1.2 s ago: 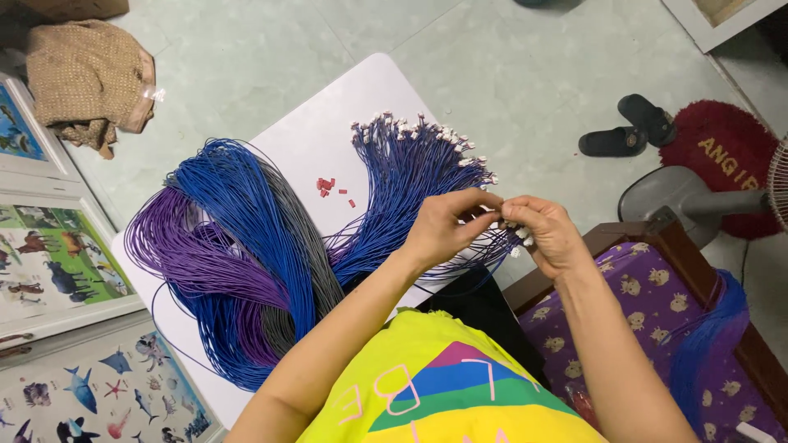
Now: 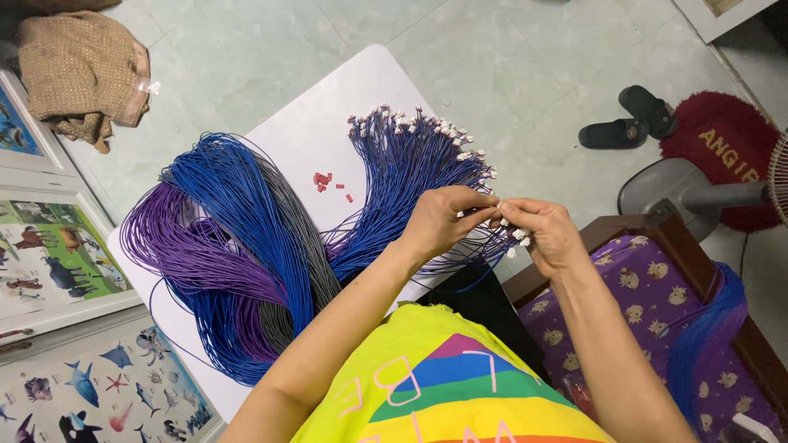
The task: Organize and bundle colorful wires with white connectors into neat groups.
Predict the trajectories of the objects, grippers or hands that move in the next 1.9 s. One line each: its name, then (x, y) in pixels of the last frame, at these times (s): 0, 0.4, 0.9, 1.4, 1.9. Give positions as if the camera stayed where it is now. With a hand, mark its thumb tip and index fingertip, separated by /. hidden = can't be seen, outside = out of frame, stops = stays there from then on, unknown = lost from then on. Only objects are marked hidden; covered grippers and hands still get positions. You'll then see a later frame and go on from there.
single wire with white connector: (497, 204) (497, 183) stops
left hand: (494, 214)/(493, 202) (383, 174)/(382, 164) (344, 192)/(339, 187) (479, 211)/(484, 199) (486, 214)/(490, 199)
right hand: (507, 207)/(495, 208) (515, 212)/(505, 205) (519, 210)/(512, 202) (499, 208)/(488, 208) (504, 209)/(494, 209)

